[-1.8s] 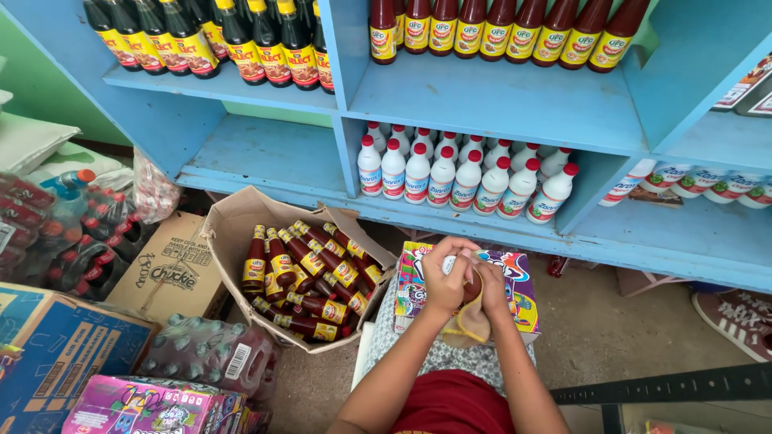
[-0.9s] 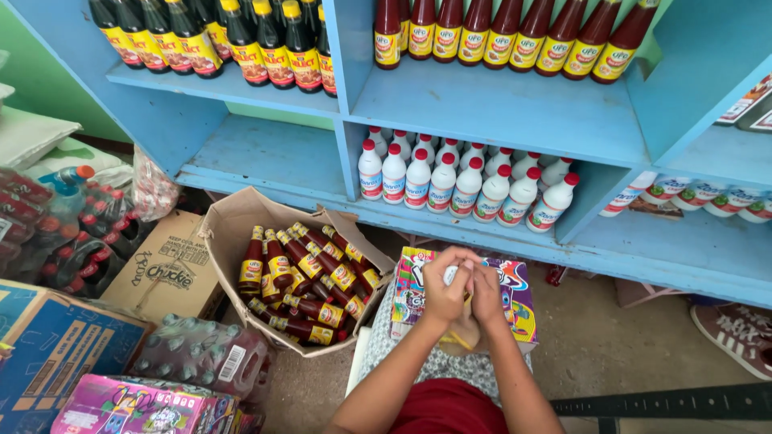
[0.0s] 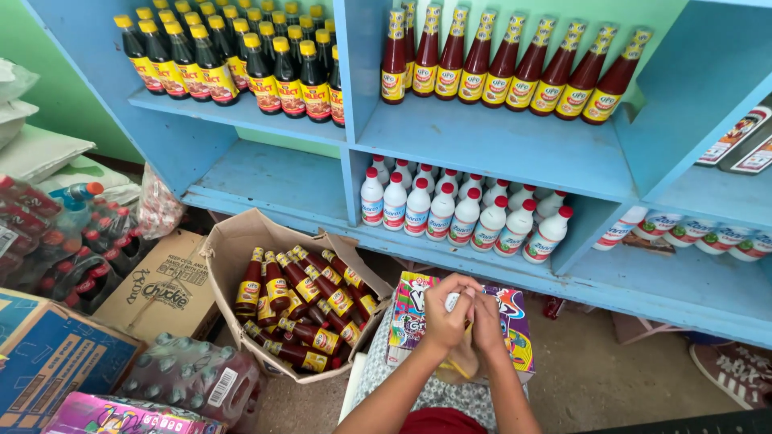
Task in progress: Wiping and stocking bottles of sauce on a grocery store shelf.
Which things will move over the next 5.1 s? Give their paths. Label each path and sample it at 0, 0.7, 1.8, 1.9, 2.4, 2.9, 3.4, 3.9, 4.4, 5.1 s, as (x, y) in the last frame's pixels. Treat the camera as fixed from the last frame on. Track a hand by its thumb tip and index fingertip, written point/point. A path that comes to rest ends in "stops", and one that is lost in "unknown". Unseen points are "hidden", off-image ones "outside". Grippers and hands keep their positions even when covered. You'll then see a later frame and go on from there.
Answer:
right hand: (469, 292)/(466, 319) (472, 298)/(469, 320) (468, 300)/(465, 325) (469, 300)/(464, 321) (476, 307)/(460, 314) (466, 297)/(460, 318) (476, 303)/(467, 314) (463, 294)/(463, 321) (473, 299)/(468, 314) (468, 299)/(463, 321)

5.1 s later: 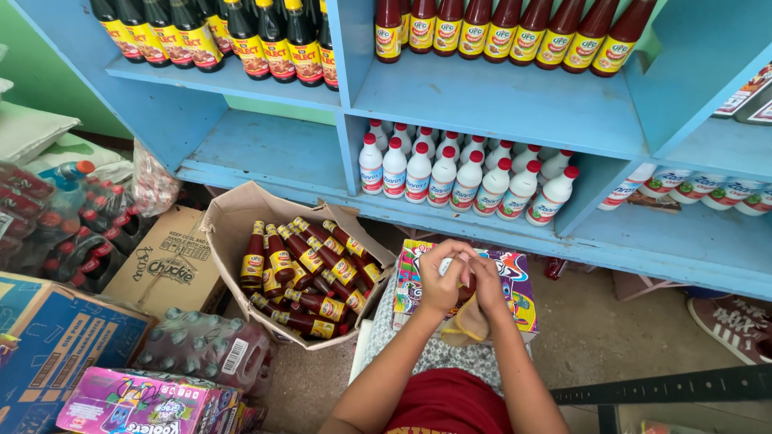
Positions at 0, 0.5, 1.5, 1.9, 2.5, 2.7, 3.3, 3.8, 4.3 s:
tan wiping cloth: (469, 318) (470, 320) (470, 314) (464, 326) (471, 322) (467, 324) (465, 325) (466, 327) (467, 303)
right hand: (468, 261)/(463, 282) (484, 256)/(456, 274) (493, 262)/(460, 264) (489, 263)/(461, 289) (492, 264)/(457, 278) (496, 267)/(457, 270) (470, 263)/(458, 290) (485, 265)/(456, 276) (507, 272)/(474, 249)

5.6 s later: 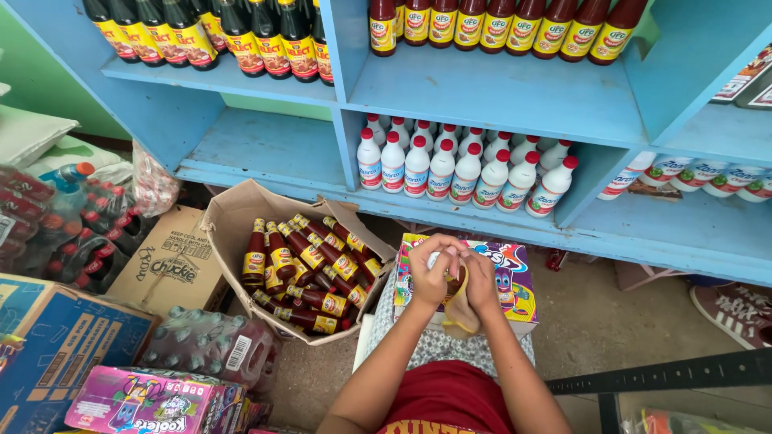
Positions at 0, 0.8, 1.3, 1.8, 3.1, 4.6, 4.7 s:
red sauce bottle with yellow label: (449, 274) (447, 270) (450, 264) (445, 265) (436, 345) (436, 33) (433, 27)
tan wiping cloth: (461, 309) (456, 308) (466, 308) (459, 306) (466, 279) stops
left hand: (453, 249)/(466, 249) (453, 249)/(466, 250) (435, 229)/(441, 215) (445, 232)/(458, 241) (395, 324)/(412, 359) (399, 75)/(387, 49) (403, 78)/(390, 58)
right hand: (464, 253)/(452, 271) (463, 251)/(451, 271) (477, 258)/(461, 273) (462, 250)/(454, 267) (462, 388)/(431, 331) (420, 70)/(438, 40) (416, 65)/(434, 37)

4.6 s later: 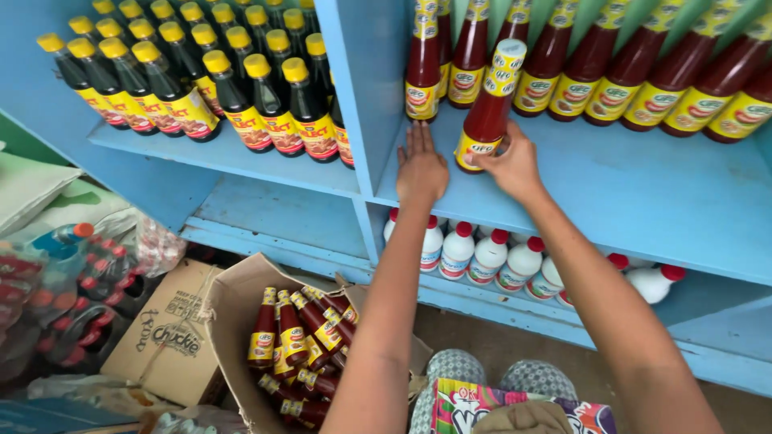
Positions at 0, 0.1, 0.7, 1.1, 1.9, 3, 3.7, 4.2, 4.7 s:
red sauce bottle with yellow label: (487, 117) (482, 107) (467, 83) (466, 82) (469, 76) hidden hidden hidden hidden
red sauce bottle with yellow label: (326, 386) (326, 386) (326, 386) (326, 386) (326, 386) (326, 386) (326, 386) (326, 386) (302, 399)
left hand: (437, 157)/(423, 125) (441, 159)/(427, 133) (441, 159)/(424, 137) (441, 160)/(424, 138) (436, 158)/(422, 143) (321, 402)/(315, 404) (313, 384)/(289, 398) (306, 397)/(284, 396) (342, 415)/(329, 414)
right hand: (465, 160)/(489, 123) (460, 152)/(483, 118) (450, 127)/(472, 98) (450, 124)/(475, 103) (448, 137)/(489, 89) outside outside outside outside

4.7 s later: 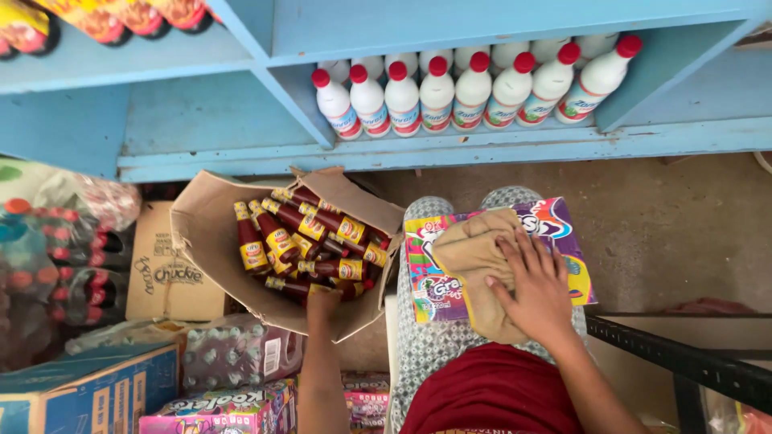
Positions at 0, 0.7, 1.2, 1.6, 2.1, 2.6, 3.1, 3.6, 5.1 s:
red sauce bottle with yellow label: (304, 289) (316, 285) (460, 294) (415, 278) (442, 297) (452, 274) (452, 277) (450, 249) (468, 232)
tan wiping cloth: (485, 265) (541, 271) (518, 307) (461, 274) (465, 302) (476, 281) (477, 274) (477, 256) (493, 229)
left hand: (341, 289)/(332, 292) (320, 287)/(313, 275) (482, 276)/(461, 274) (422, 255)/(400, 246) (463, 274)/(448, 269) (449, 268)/(459, 290) (450, 251)/(450, 259) (473, 260)/(471, 231) (476, 258)/(476, 211)
right hand: (488, 283)/(501, 241) (550, 260)/(569, 255) (542, 272)/(553, 274) (447, 263)/(448, 239) (485, 284)/(434, 261) (485, 235)/(466, 227) (494, 231)/(469, 234) (480, 250)/(475, 251) (496, 229)/(479, 219)

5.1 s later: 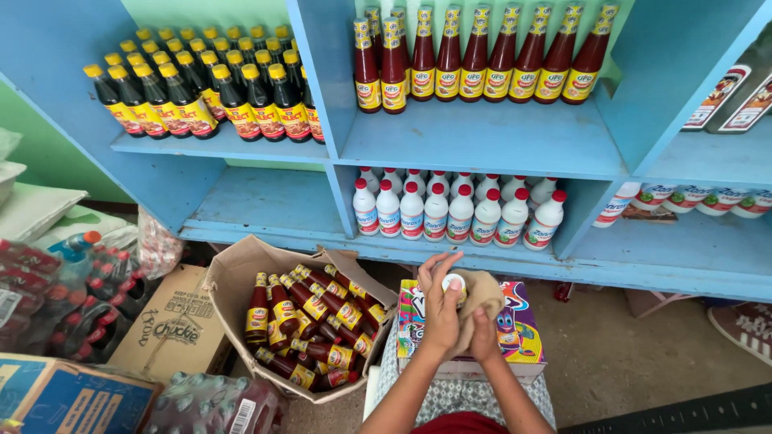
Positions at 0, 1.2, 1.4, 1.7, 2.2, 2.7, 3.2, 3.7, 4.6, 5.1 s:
red sauce bottle with yellow label: (457, 298) (456, 291) (455, 290) (457, 293) (455, 299) (459, 300) (454, 295) (457, 301) (446, 308) (451, 308)
tan wiping cloth: (478, 307) (474, 312) (474, 312) (474, 311) (472, 313) (484, 315) (477, 308) (485, 301) (486, 315) (499, 299)
left hand: (457, 284)/(462, 256) (452, 271)/(468, 259) (451, 274)/(469, 262) (453, 280)/(470, 257) (455, 291)/(473, 267) (458, 287)/(476, 268) (453, 282)/(468, 266) (459, 294)/(470, 265) (431, 291)/(449, 278) (441, 294)/(460, 281)
right hand: (481, 310)/(469, 305) (479, 309)/(468, 313) (469, 316)/(464, 313) (457, 319)/(482, 271) (456, 333)/(466, 287) (461, 333)/(473, 289) (458, 322)/(460, 309) (474, 306)/(471, 290) (488, 342)/(497, 300) (522, 321)/(519, 295)

